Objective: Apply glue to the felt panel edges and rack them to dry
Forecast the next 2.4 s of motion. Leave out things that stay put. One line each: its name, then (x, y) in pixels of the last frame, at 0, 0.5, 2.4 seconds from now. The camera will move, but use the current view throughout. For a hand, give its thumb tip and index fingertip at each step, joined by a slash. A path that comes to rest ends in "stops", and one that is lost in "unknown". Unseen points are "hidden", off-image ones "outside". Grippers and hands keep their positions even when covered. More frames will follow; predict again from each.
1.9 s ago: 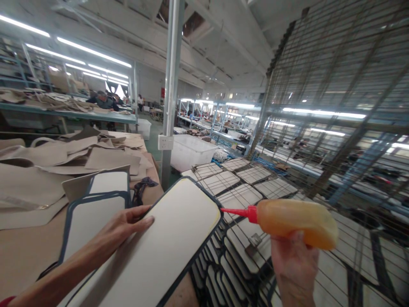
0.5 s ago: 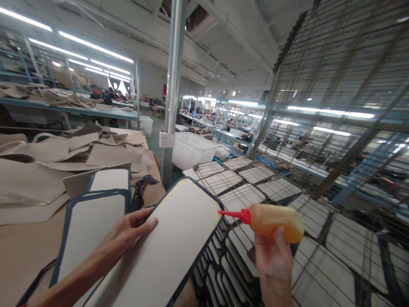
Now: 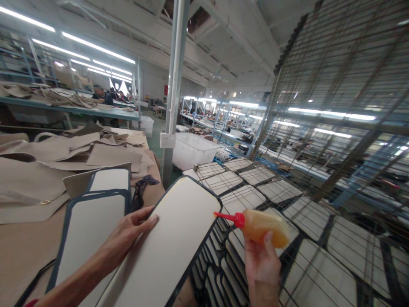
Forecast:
glue squeeze bottle with red nozzle: (262, 228) (265, 247) (309, 257)
white felt panel with dark border: (163, 249) (165, 234) (213, 262)
left hand: (162, 218)/(167, 208) (164, 205)/(165, 199) (215, 221)/(220, 207)
right hand: (270, 228)/(267, 219) (277, 255)/(268, 244) (308, 275)/(315, 263)

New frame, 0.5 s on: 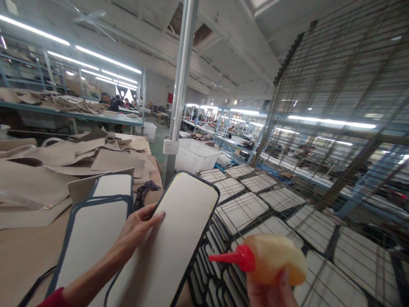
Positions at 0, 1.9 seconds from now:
glue squeeze bottle with red nozzle: (270, 259) (315, 270)
white felt panel with dark border: (167, 243) (216, 274)
left hand: (168, 213)/(168, 206) (218, 230)/(223, 215)
right hand: (282, 268)/(272, 255) (314, 290)/(321, 278)

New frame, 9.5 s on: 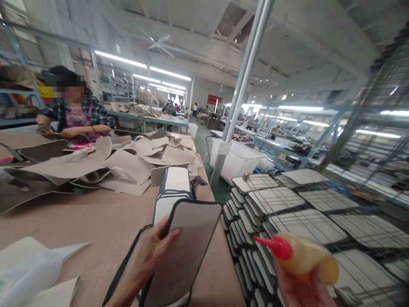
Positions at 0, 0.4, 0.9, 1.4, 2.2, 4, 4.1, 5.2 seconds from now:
glue squeeze bottle with red nozzle: (304, 257) (355, 245) (351, 259) (350, 267) (339, 260) hidden (342, 273) hidden
white felt panel with dark border: (181, 254) (183, 278) outside outside outside (166, 285) (167, 283) (174, 267)
left hand: (178, 230)/(180, 217) (214, 265)/(242, 254) outside/(265, 306) outside outside/(242, 274) (199, 224)/(213, 207) (200, 223)/(212, 205) (192, 207)/(192, 192)
right hand: (322, 256)/(305, 244) (373, 257)/(352, 225) (364, 263)/(333, 251) (368, 275)/(331, 228) (347, 268)/(333, 235) unknown

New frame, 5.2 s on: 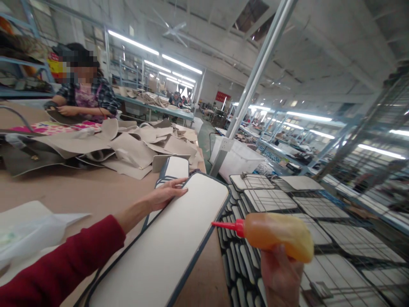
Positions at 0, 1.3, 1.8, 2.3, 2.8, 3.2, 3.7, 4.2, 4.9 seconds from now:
glue squeeze bottle with red nozzle: hidden (274, 246) (282, 252) (287, 265) (288, 267) (286, 270) (257, 264) (228, 236) (238, 222)
white felt panel with dark border: (167, 240) (181, 216) (181, 205) (187, 201) (192, 198) (193, 198) (197, 193) (205, 183) (215, 200)
left hand: (190, 191)/(191, 179) (189, 171)/(185, 165) (176, 168)/(171, 163) unknown

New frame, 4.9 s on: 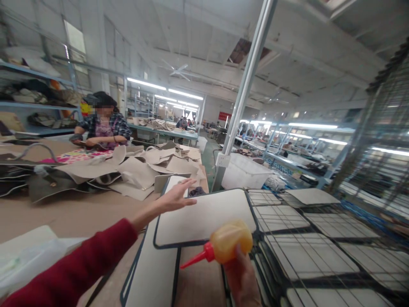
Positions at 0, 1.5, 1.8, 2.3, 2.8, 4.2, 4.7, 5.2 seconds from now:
glue squeeze bottle with red nozzle: (228, 242) (289, 236) (294, 240) (300, 250) (290, 254) (270, 262) (266, 268) (263, 273)
white felt panel with dark border: (204, 218) (148, 242) (149, 247) (160, 252) (166, 253) (187, 241) (190, 230) (189, 217)
left hand: (194, 204)/(196, 186) (167, 212)/(184, 199) (169, 213)/(184, 200) (176, 216)/(187, 203) (179, 217)/(189, 204) (194, 203)/(194, 194) (193, 198)/(193, 190) (190, 191)/(185, 184)
right hand: (239, 243)/(232, 235) (292, 242)/(295, 222) (295, 244)/(302, 229) (298, 253)/(310, 247) (288, 256)/(296, 249) (270, 268)/(278, 263) unknown

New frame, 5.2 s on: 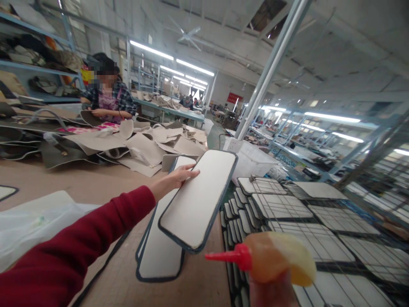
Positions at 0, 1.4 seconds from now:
glue squeeze bottle with red nozzle: (276, 258) (361, 264)
white felt panel with dark border: (200, 198) (197, 237)
left hand: (203, 173)/(197, 165) (208, 205)/(205, 187)
right hand: (281, 266)/(278, 249) (366, 271)/(380, 255)

